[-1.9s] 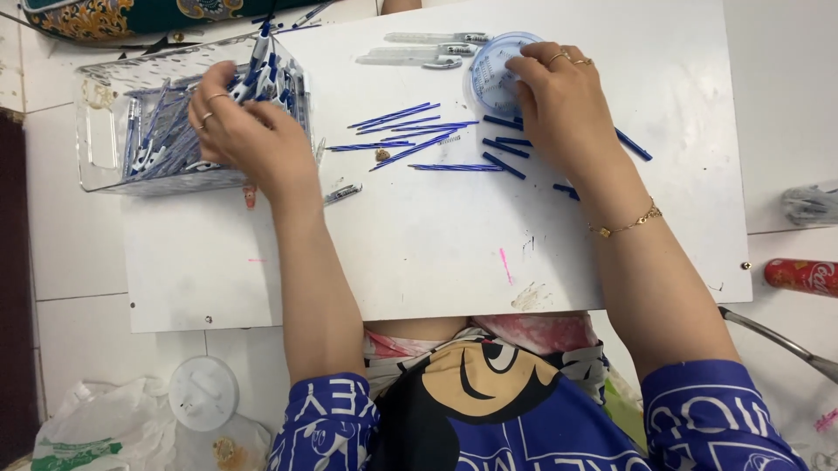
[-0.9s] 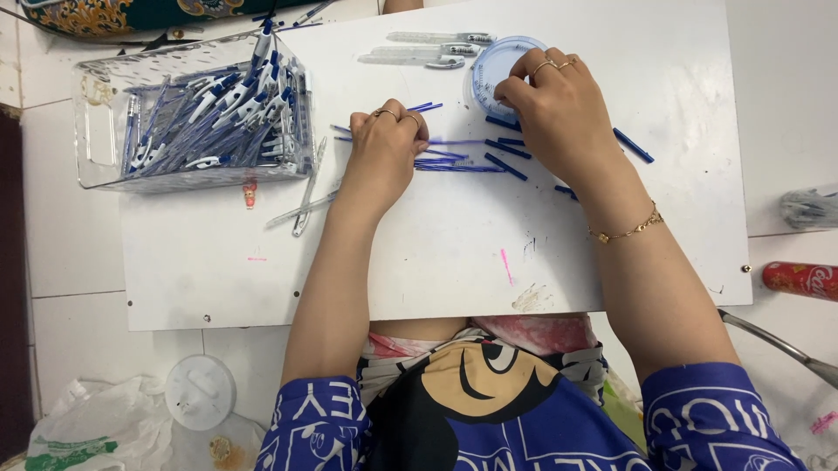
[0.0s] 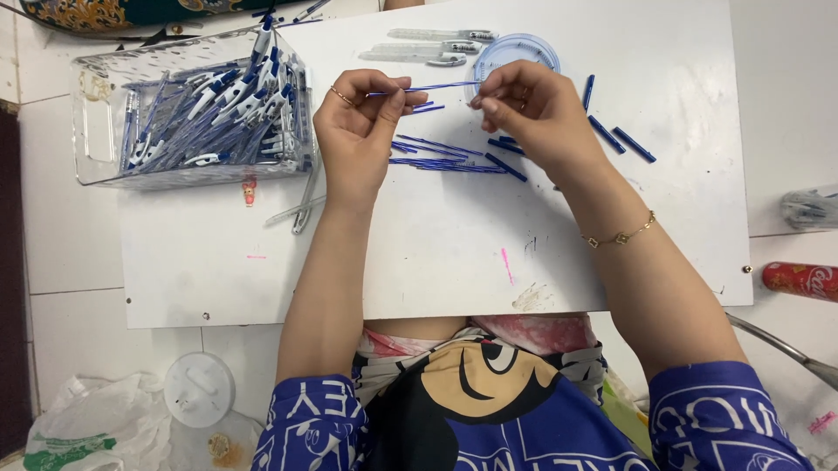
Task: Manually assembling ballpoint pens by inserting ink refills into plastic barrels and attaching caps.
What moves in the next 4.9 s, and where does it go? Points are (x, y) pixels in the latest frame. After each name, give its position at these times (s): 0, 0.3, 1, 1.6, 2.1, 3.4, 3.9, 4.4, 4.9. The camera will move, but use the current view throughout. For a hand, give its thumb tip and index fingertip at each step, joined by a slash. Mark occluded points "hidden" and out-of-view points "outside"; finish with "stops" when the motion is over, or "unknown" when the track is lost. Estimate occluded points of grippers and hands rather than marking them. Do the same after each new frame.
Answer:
thin blue ink refill: (426, 88) (431, 88) (468, 105) (472, 112) (497, 100) (537, 73) (528, 82) stops
small metal spring: (477, 101) (491, 86) (513, 91) hidden hidden (567, 28) (545, 40) stops
left hand: (404, 97)/(391, 85) (406, 95)/(392, 85) (437, 118)/(445, 107) (465, 129)/(460, 109) (469, 145)/(469, 106) (445, 130)/(450, 125) (422, 171)/(379, 184) (410, 187)/(384, 183) (402, 199)/(391, 204)
right hand: (482, 107)/(483, 93) (499, 87)/(501, 74) (484, 103)/(490, 81) (468, 111)/(470, 104) (495, 93)/(498, 87) (541, 49)/(553, 38) (524, 63)/(534, 56) stops

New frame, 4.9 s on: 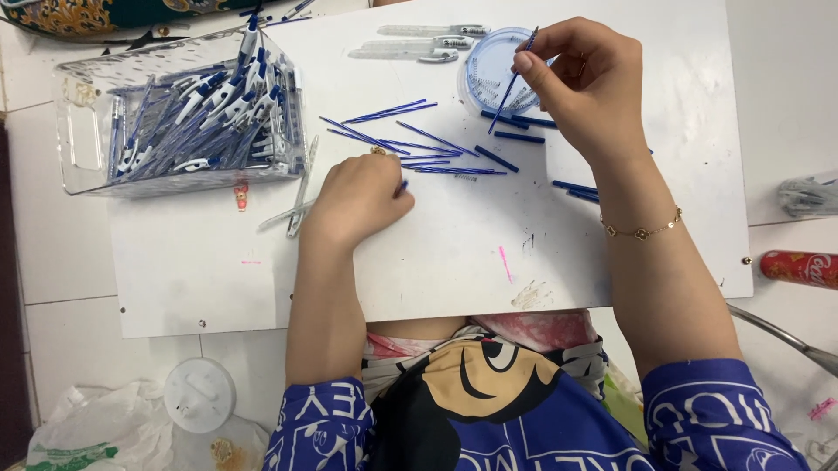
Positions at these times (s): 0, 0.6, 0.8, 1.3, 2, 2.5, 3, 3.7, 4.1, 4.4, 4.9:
thin blue ink refill: (513, 80) (499, 108) (487, 129) (488, 125) (487, 121) (477, 125) (470, 129) (467, 136) (464, 138) (461, 142) (443, 149)
short dark blue pen tube: (402, 187) (464, 167) (470, 166) (470, 159) (470, 157) (457, 142) (460, 141) (459, 149) (457, 152) (462, 157) hidden
clear pen barrel with clip: (288, 215) (288, 215) (288, 215) (288, 215) (288, 215) (288, 215) (288, 215) (328, 194) (360, 146) (382, 139) (368, 159)
small metal spring: (534, 34) (511, 83) (504, 100) (501, 99) (501, 95) hidden hidden hidden hidden hidden hidden
left hand: (395, 197)/(385, 203) (465, 179)/(472, 162) (483, 173)/(476, 159) (482, 169)/(473, 157) (481, 166)/(472, 157) (475, 154)/(464, 150) (478, 142)/(468, 143) (339, 212)/(334, 171) (365, 154)/(361, 143) (405, 135)/(403, 107) (408, 169)/(395, 141)
right hand: (511, 59)/(524, 51) (508, 97)/(518, 85) (492, 127)/(498, 112) (487, 120)/(496, 109) (486, 114)/(495, 106) (482, 125)/(488, 120) (467, 132)/(472, 126) (467, 141)/(472, 134) (465, 145)/(464, 135) (460, 151)/(448, 147) (452, 170)/(441, 161)

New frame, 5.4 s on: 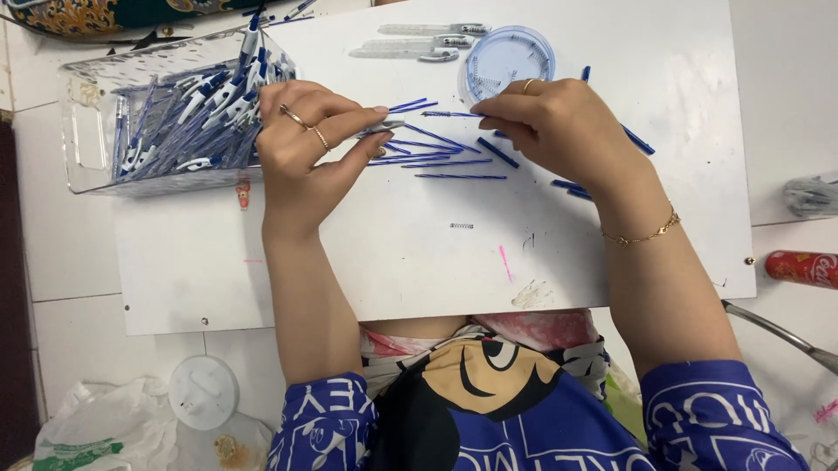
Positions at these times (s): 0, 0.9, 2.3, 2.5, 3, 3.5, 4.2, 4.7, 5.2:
round pale blue dish: (511, 67) (511, 67) (511, 67) (511, 67) (511, 67) (496, 73) (489, 77) (480, 88) (481, 91)
short dark blue pen tube: hidden hidden (507, 146) (444, 121) (295, 65) hidden hidden hidden hidden
clear pen barrel with clip: (364, 131) (390, 131) (475, 149) (403, 125) (257, 78) hidden hidden hidden hidden
thin blue ink refill: (440, 137) (440, 137) (440, 137) (440, 137) (440, 137) (440, 137) (449, 149) (458, 104) (421, 98)
left hand: (392, 134)/(386, 120) (400, 133)/(407, 126) (474, 153)/(479, 144) (476, 167)/(485, 165) (283, 61)/(281, 49) (291, 104)/(294, 56) (397, 144)/(416, 139) (396, 104)/(419, 96) (407, 99)/(393, 105)
right hand: (495, 121)/(478, 109) (501, 109)/(490, 107) (501, 151)/(464, 105) (463, 213)/(450, 106) (508, 71)/(546, 8) (489, 109)/(470, 88) (494, 106)/(484, 105) (488, 115)/(482, 114) (488, 115)/(477, 114)

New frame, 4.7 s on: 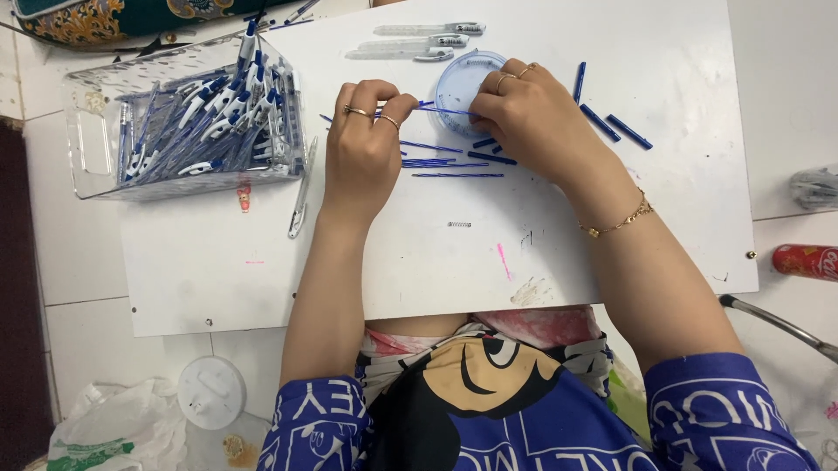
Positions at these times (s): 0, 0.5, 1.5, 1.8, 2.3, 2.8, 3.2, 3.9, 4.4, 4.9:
round pale blue dish: (475, 90) (477, 93) (472, 108) stops
thin blue ink refill: (439, 110) (400, 106) (433, 136) (439, 134) (390, 110) (447, 125) (451, 130) (440, 128) (491, 43) (516, 21)
left hand: (391, 109)/(413, 101) (402, 104)/(387, 110) (448, 151)/(435, 139) (459, 149)/(456, 134) (403, 106)/(382, 103) (458, 138)/(455, 122) (456, 138)/(461, 125) (438, 127)/(438, 88) (479, 158)/(485, 128) (471, 167)/(473, 157)
right hand: (484, 117)/(479, 116) (484, 117)/(473, 116) (474, 135)/(469, 132) (476, 134)/(467, 136) (470, 111)/(470, 109) (468, 122)/(465, 114) (473, 114)/(466, 117) (454, 133)/(448, 126) (527, 39)/(527, 40) (553, 31)/(541, 47)

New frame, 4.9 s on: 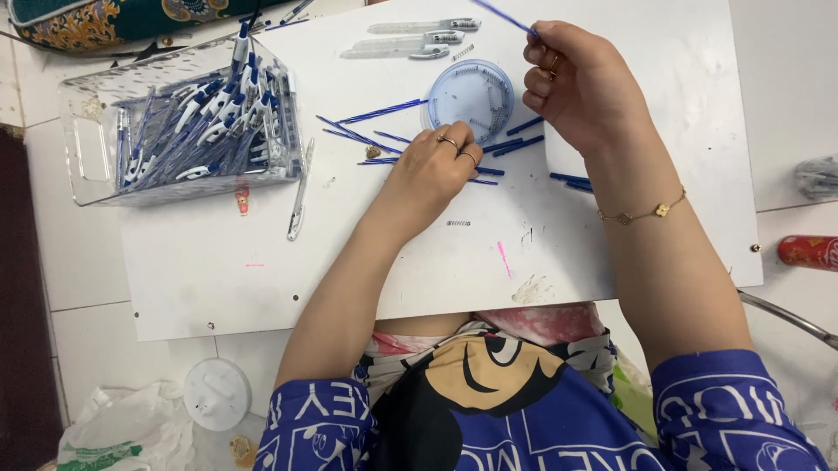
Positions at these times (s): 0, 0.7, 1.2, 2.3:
thin blue ink refill: (508, 18) (481, 74) (482, 74) (473, 75)
left hand: (470, 165)/(471, 156) (381, 97)/(382, 95) (393, 99)/(393, 94) (393, 99)/(394, 94)
right hand: (548, 27)/(536, 44) (512, 55)/(510, 61) (510, 56)/(509, 64) (496, 67)/(505, 63)

